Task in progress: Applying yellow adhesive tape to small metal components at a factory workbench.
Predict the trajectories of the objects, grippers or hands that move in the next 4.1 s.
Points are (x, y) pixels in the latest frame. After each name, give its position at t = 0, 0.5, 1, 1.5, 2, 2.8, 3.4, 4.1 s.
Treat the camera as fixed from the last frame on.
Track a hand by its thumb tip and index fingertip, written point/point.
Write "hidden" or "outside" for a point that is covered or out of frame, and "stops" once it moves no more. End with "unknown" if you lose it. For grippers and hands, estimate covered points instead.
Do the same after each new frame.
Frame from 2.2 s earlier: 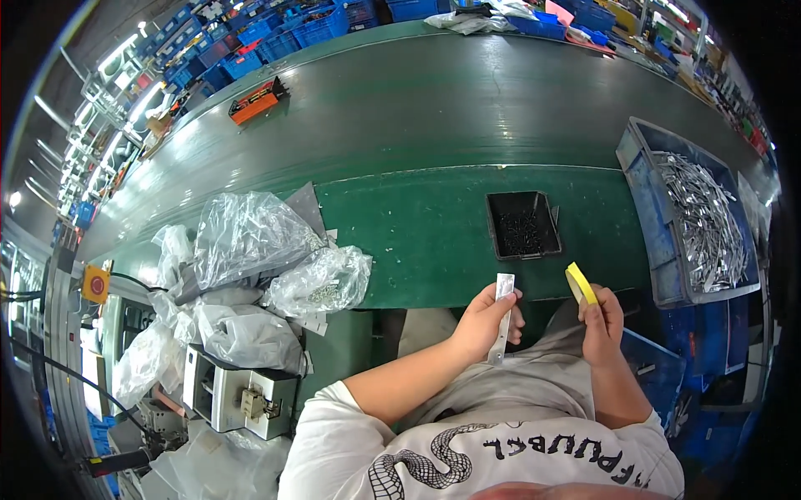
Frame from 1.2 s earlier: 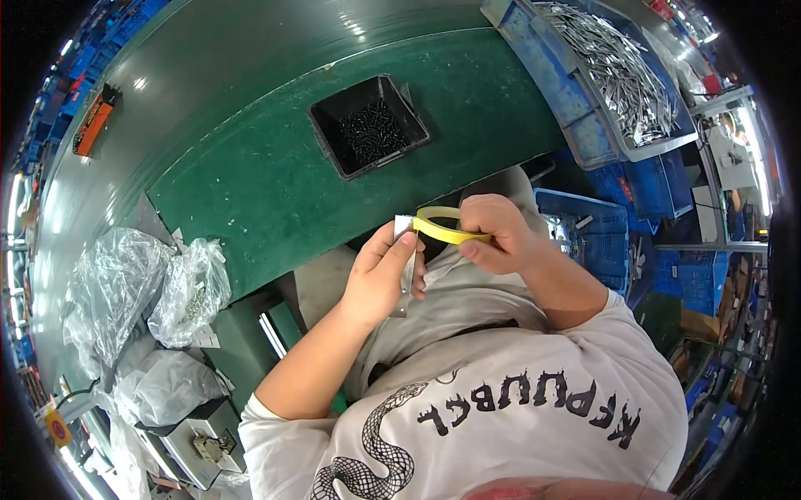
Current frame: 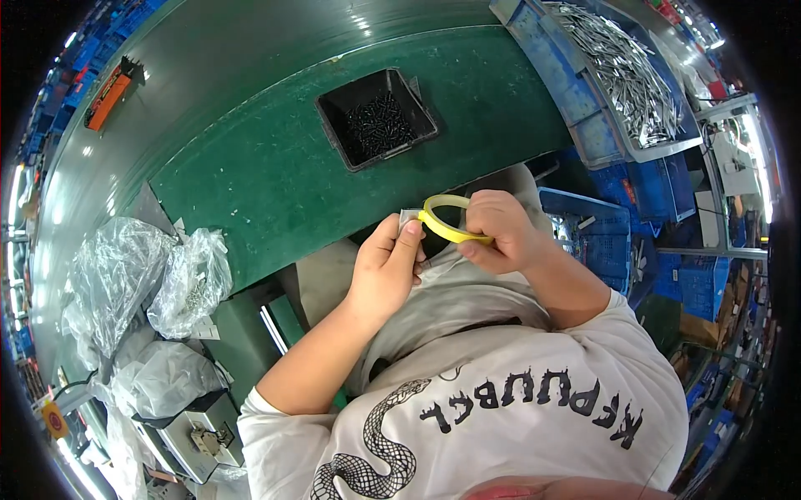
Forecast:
yellow tape roll: (457, 219) (454, 217) (454, 217) (456, 218) (457, 217) (458, 217) (426, 230) (404, 208)
flat silver metal strip: (409, 247) (409, 246) (401, 254) (406, 256) (407, 257) (409, 258) (392, 251) (384, 242)
left hand: (413, 221)/(421, 239) (412, 219)/(420, 238) (399, 212)/(413, 233) (408, 218)/(421, 239) (408, 220)/(422, 241) (413, 222)/(423, 244) (394, 220)/(404, 225) (417, 228)/(417, 231)
right hand: (456, 249)/(479, 237) (453, 249)/(476, 237) (455, 248)/(481, 236) (459, 247)/(482, 235) (459, 247)/(482, 235) (461, 248)/(481, 234) (445, 275)/(443, 263) (436, 246)/(417, 237)

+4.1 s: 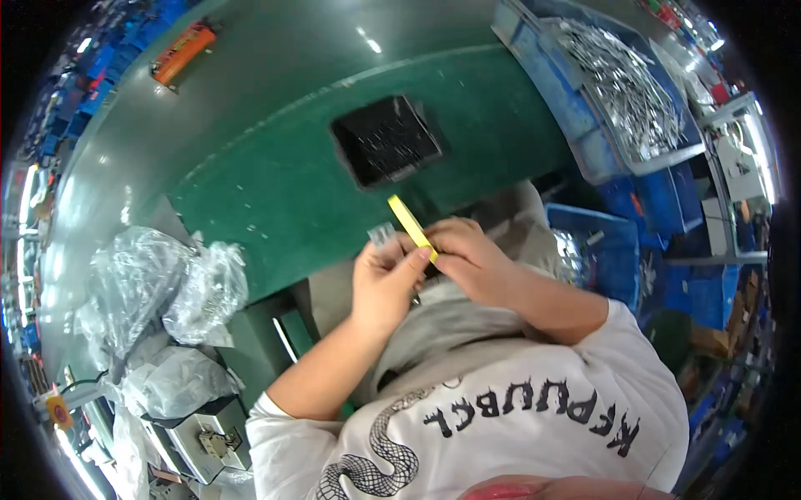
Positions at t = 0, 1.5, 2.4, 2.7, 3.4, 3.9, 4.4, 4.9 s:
yellow tape roll: (413, 229) (418, 232) (420, 235) (420, 236) (422, 232) (412, 234) (437, 224) (448, 231)
flat silver metal strip: (394, 260) (395, 254) (394, 254) (393, 254) (396, 251) (381, 256) (406, 267) (440, 277)
left hand: (425, 248)/(425, 250) (428, 251)/(427, 256) (428, 249)/(428, 255) (427, 247)/(429, 258) (426, 247)/(429, 248) (406, 234)/(411, 242) (421, 253)/(419, 240) (429, 276)/(428, 259)
right hand: (443, 264)/(426, 255) (440, 267)/(438, 272) (444, 266)/(438, 275) (444, 266)/(439, 274) (449, 261)/(442, 269) (434, 272)/(422, 266) (440, 263)/(430, 247) (458, 268)/(443, 252)

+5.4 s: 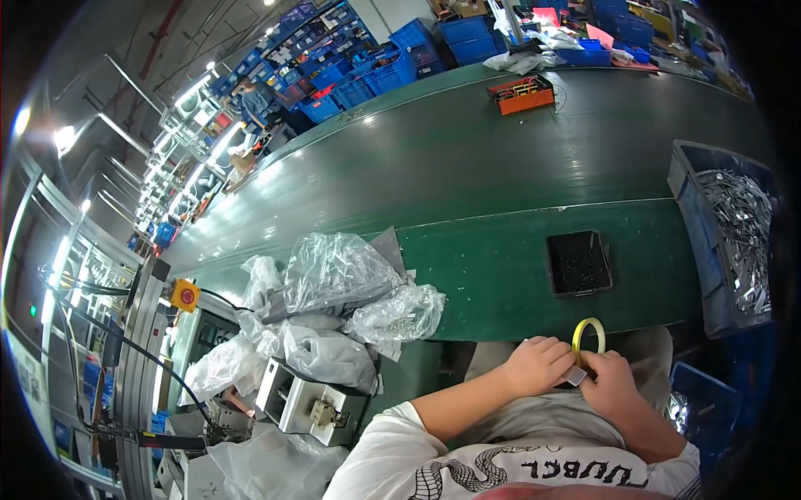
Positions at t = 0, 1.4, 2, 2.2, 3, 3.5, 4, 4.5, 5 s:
yellow tape roll: (588, 343) (602, 365) (605, 364) stops
flat silver metal strip: (572, 374) (560, 366) (568, 369) (568, 370) (567, 366) (564, 367) (564, 364) (560, 356) (560, 363)
left hand: (565, 370)/(572, 356) (569, 352)/(572, 353) (572, 362)/(578, 367) (574, 363)/(576, 368) (574, 364)/(571, 368) (573, 368)/(570, 367) (569, 373)/(575, 341) (567, 356)/(570, 345) (572, 358)/(572, 349)
right hand: (586, 375)/(577, 360) (591, 361)/(591, 357) (589, 361)/(590, 360) (589, 362)/(591, 362) (589, 362)/(593, 362) (587, 362)/(593, 363) (591, 358)/(591, 356) (596, 360)/(595, 338) (596, 363)/(594, 348)

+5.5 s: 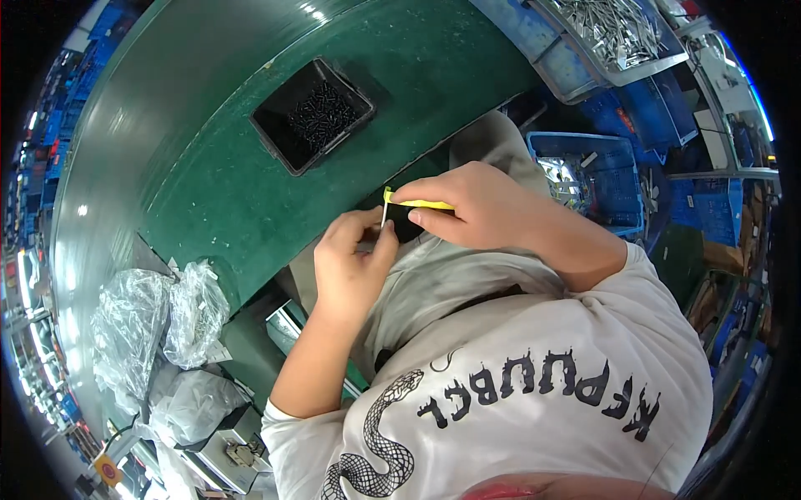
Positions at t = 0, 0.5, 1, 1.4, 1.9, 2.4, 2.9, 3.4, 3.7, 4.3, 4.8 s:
yellow tape roll: (429, 204) (432, 199) (433, 199) (431, 185) (423, 202) (405, 134) (384, 60) (382, 62) (394, 66) (385, 64) (394, 54)
flat silver metal strip: (383, 226) (373, 235) (376, 235) (380, 250) (373, 269) (377, 266) (309, 141) (321, 131) (331, 133) (339, 123) (324, 120)
left hand: (388, 226)/(376, 215) (367, 215)/(372, 217) (370, 216)/(375, 218) (377, 224)/(380, 217) (367, 212)/(380, 224) (374, 203)/(377, 216) (301, 82)/(307, 95) (310, 88)/(317, 97) (322, 86)/(324, 98) (321, 82)/(325, 93) (304, 77)/(310, 89)
right hand: (418, 217)/(400, 199) (424, 212)/(405, 195) (426, 209)/(406, 194) (425, 212)/(401, 197) (417, 233)/(391, 219) (426, 213)/(405, 210) (337, 75)/(323, 79) (341, 70)/(331, 74) (354, 71)/(345, 74) (349, 69)/(343, 73) (358, 53)/(350, 58)

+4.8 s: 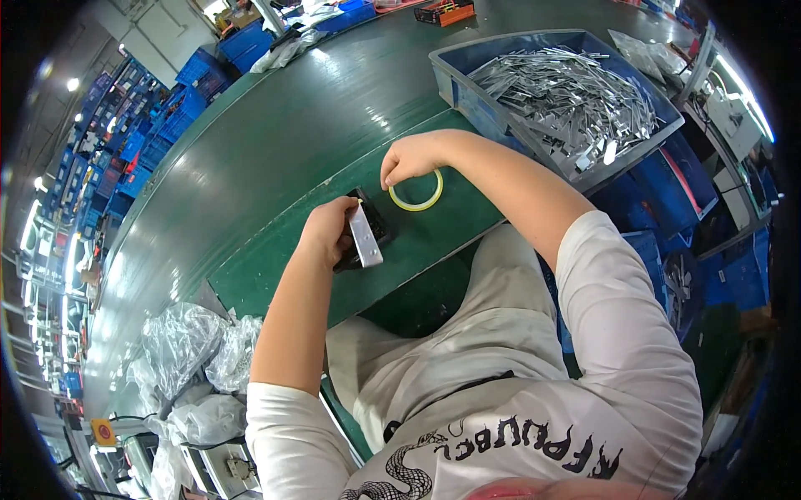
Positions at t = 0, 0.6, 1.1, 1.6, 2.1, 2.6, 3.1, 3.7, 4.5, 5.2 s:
yellow tape roll: (416, 186) (417, 187) (417, 187) (417, 187) (417, 187) (417, 187) (417, 187) (417, 187) (422, 198) (412, 299)
flat silver metal strip: (364, 234) (361, 341) (395, 328) (619, 255) hidden hidden hidden hidden hidden hidden
flat silver metal strip: hidden hidden hidden hidden hidden hidden hidden (405, 152) (390, 333) (381, 336)
left hand: (352, 199)/(356, 209) (327, 282)/(346, 297) (407, 342)/(397, 300) (381, 317)/(374, 305) (326, 287)/(324, 292) (333, 285)/(330, 292) (335, 285)/(333, 290) (338, 297)/(340, 297) (395, 307)/(401, 310) (384, 307)/(394, 316)
right hand: (391, 184)/(387, 186) (410, 275)/(406, 261) (404, 342)/(405, 336) (629, 249)/(629, 244) (542, 91)/(542, 88) (529, 89)/(542, 92) (536, 86)/(543, 90) (451, 151)/(459, 149) (437, 223)/(435, 203) (447, 306)/(447, 300)

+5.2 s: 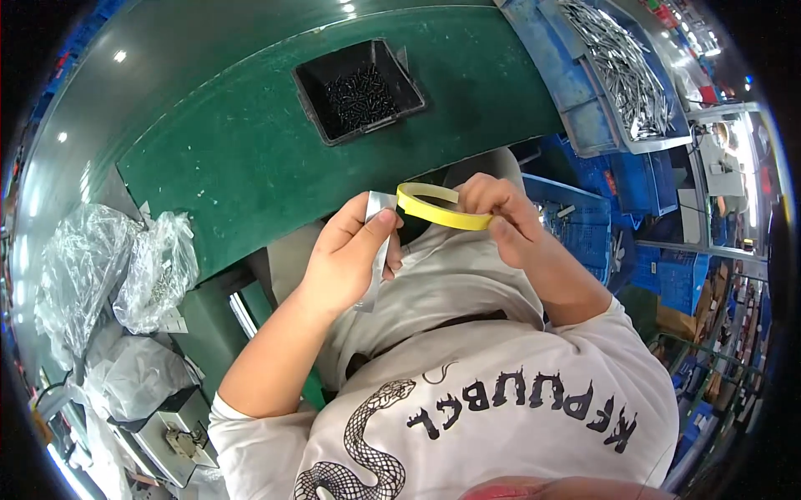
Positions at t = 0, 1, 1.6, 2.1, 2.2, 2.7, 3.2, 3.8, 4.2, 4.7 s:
yellow tape roll: (443, 206) (432, 208) (418, 208) (431, 197) (430, 198) stops
flat silver metal strip: (376, 250) (373, 252) (371, 270) (353, 237) (350, 233) (359, 241) (364, 244) (360, 229) (362, 244) (373, 250)
left hand: (386, 209)/(396, 223) (388, 215)/(396, 227) (383, 227)/(387, 251) (370, 221)/(358, 200) (366, 217)/(358, 197) (369, 213)/(359, 206) (374, 220)/(359, 209) (373, 224)/(362, 207) (371, 228)/(371, 216) (371, 231)/(375, 226)
right hand: (495, 226)/(480, 216) (477, 229)/(469, 218) (454, 230)/(452, 218) (447, 224)/(456, 213) (443, 226)/(453, 215) (438, 227)/(446, 215) (434, 228)/(442, 216) (432, 235)/(443, 223) (438, 233)/(447, 221) (431, 233)/(444, 221)

